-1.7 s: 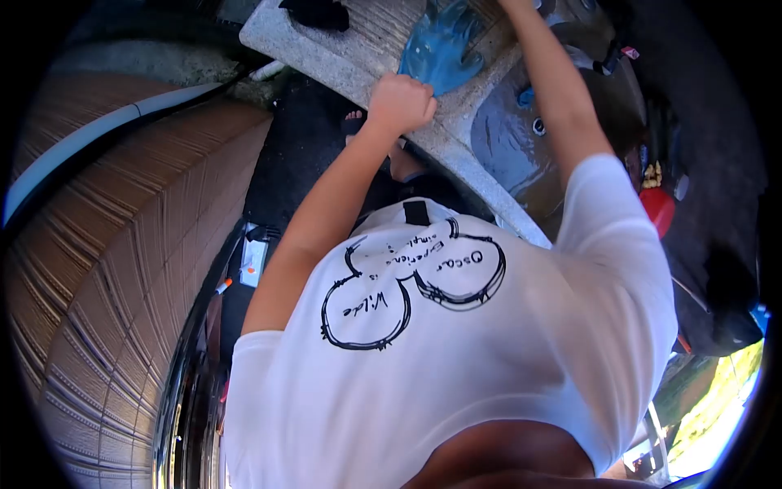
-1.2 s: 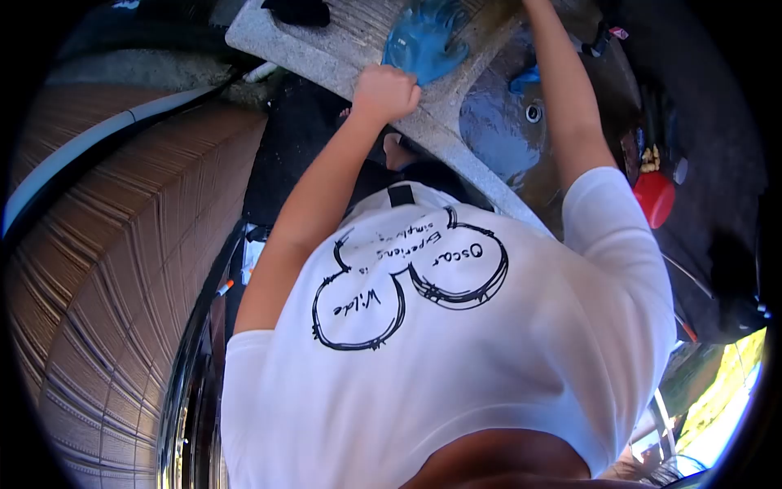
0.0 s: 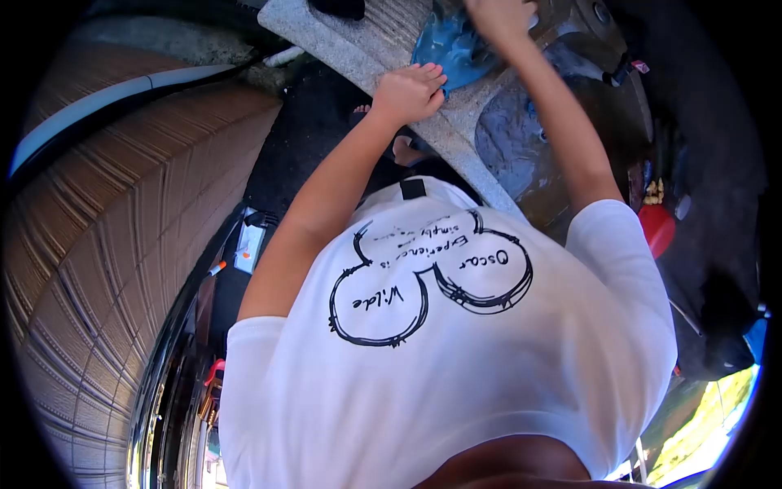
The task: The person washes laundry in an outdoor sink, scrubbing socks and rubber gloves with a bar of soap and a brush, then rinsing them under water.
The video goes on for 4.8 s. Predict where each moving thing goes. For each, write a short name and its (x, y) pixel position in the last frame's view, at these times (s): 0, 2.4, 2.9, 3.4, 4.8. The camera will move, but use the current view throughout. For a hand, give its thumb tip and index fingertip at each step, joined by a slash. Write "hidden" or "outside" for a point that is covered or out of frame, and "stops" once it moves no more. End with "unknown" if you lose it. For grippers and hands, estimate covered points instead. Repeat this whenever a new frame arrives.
blue rubber glove: (450, 51) (467, 51) (456, 45) (444, 39) (420, 66)
white scrub brush with pink bristles: (528, 17) (432, 8) hidden hidden (448, 36)
right hand: (466, 5)/outside outside unknown

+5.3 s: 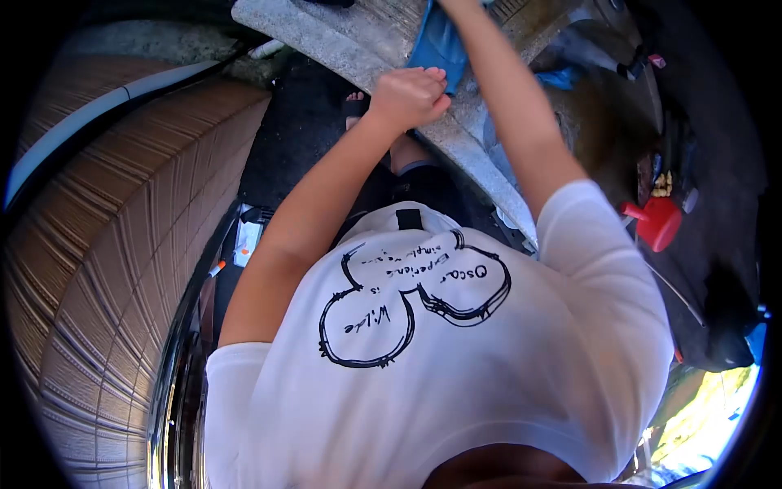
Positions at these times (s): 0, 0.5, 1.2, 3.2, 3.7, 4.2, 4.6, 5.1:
blue rubber glove: (439, 44) (455, 32) (444, 14) (448, 11) (445, 14) (441, 17) (439, 19) (445, 9)
white scrub brush with pink bristles: (509, 93) (533, 133) (555, 49) hidden hidden hidden outside (510, 73)
left hand: (446, 90)/(443, 80) (439, 93)/(448, 79) (459, 63)/(461, 40) (447, 44)/(446, 20) unknown
right hand: outside (540, 113)/(536, 123) (546, 50)/(547, 41) outside unknown

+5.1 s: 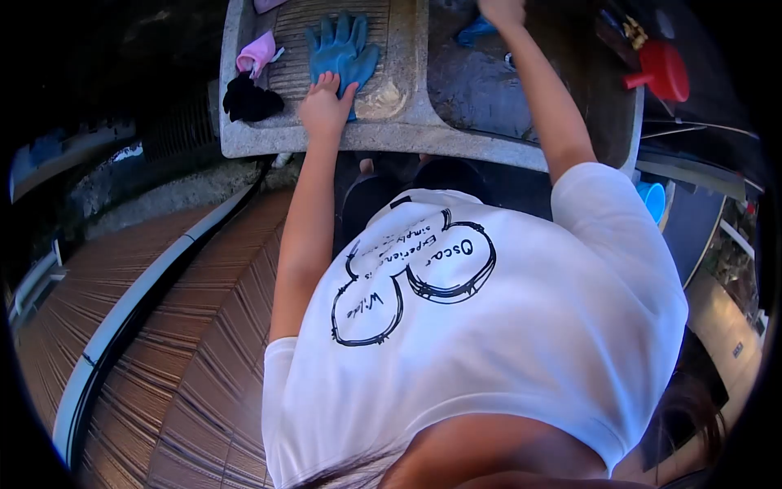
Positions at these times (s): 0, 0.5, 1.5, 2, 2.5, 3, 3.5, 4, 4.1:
blue rubber glove: (341, 59) (334, 54) (328, 52) (322, 59) (316, 67) stops
blue rubber glove: (474, 31) (474, 31) (474, 31) (474, 31) (474, 31) (472, 29) (369, 43) (336, 54) (334, 54)
white scrub brush with pink bristles: (431, 57) (499, 87) (366, 25) (349, 28) (554, 109) (563, 123) (483, 38) (368, 16) (371, 16)
left hand: (354, 84)/(334, 75) (365, 74)/(343, 52) (354, 79)/(320, 56) unknown
right hand: outside (501, 74)/(499, 81) (357, 29)/(360, 13) (334, 33)/(333, 18) (555, 89)/(560, 92) (551, 117)/(575, 124) (487, 25)/(467, 24) (337, 23)/(330, 7) (336, 15)/(334, 0)

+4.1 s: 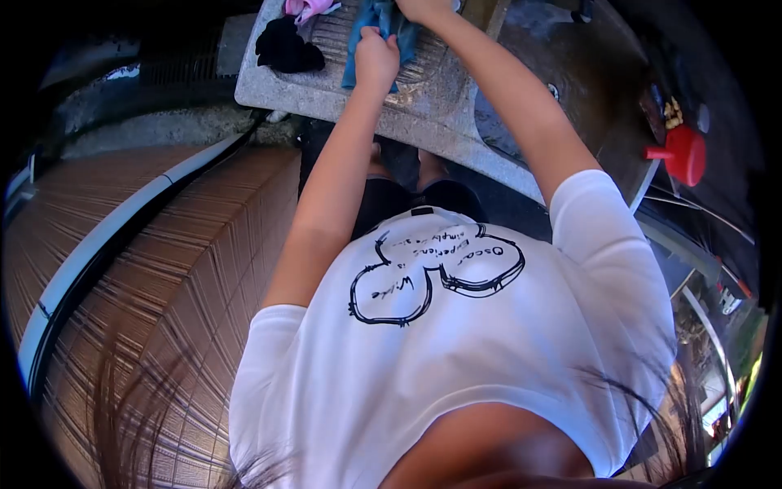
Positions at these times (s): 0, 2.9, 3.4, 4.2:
blue rubber glove: (363, 32) (366, 29) (368, 37) (361, 56)
blue rubber glove: (396, 29) (410, 38) (423, 41) (422, 49)
white scrub brush with pink bristles: (443, 6) hidden (570, 136) hidden
left hand: (397, 38)/(376, 35) (397, 63)/(372, 60) (416, 86)/(406, 52) (408, 68)/(399, 45)
right hand: outside outside (552, 122)/(566, 133) outside

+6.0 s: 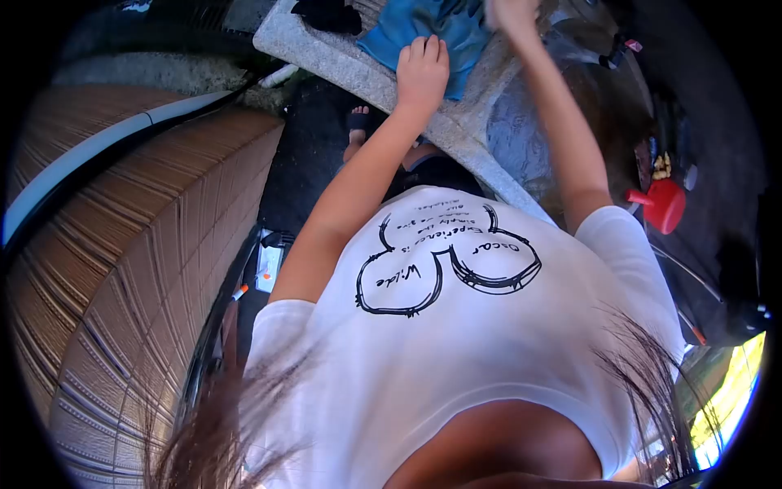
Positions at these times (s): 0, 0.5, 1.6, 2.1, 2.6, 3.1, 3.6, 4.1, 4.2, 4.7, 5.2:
blue rubber glove: (462, 39) hidden (439, 56) (451, 46) (463, 37) (476, 28) (467, 36) (534, 10) outside (472, 22) (464, 25)
white scrub brush with pink bristles: (492, 12) hidden (472, 27) (493, 39) (513, 51) (532, 65) (569, 163) (578, 188) (575, 180) (555, 139) (481, 17)

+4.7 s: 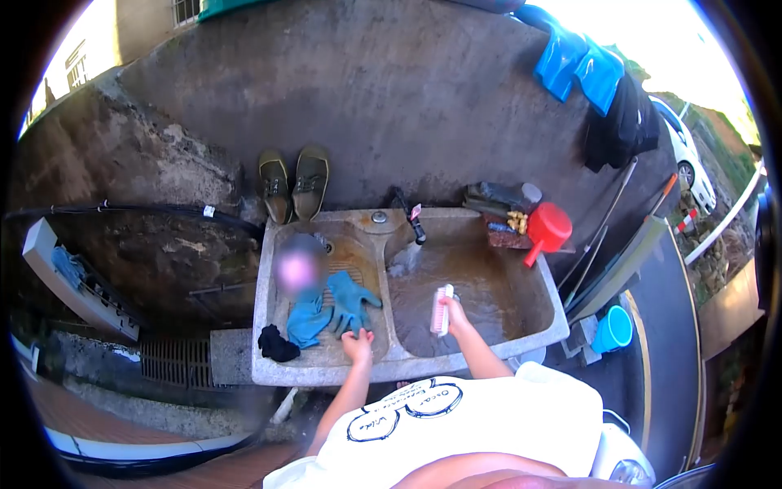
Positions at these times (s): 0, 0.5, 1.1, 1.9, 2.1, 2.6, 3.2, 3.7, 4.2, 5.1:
blue rubber glove: (349, 302) (344, 310) (350, 315) (354, 325) (347, 305) (353, 321) (352, 310) (353, 302) (353, 295) (353, 311)
white scrub brush with pink bristles: (441, 311) (345, 299) (357, 299) (355, 279) (366, 304) (355, 284) (355, 254) (353, 285) (351, 316) (429, 304)
left hand: (360, 325)/(351, 330) (384, 349)/(365, 329) (380, 357)/(372, 341) (381, 355)/(373, 341) (382, 353)/(373, 340) (381, 354)/(372, 342) (382, 354)/(373, 343) (383, 352)/(374, 342) (381, 350)/(373, 341) (374, 347)/(370, 337)
right hand: (438, 299)/(435, 296) (334, 312)/(332, 286) (341, 304)/(339, 283) (342, 283)/(345, 264) (347, 301)/(346, 280) (342, 291)/(340, 269) (342, 268)/(342, 244) (343, 280)/(344, 260) (335, 312)/(331, 293) (420, 295)/(431, 283)

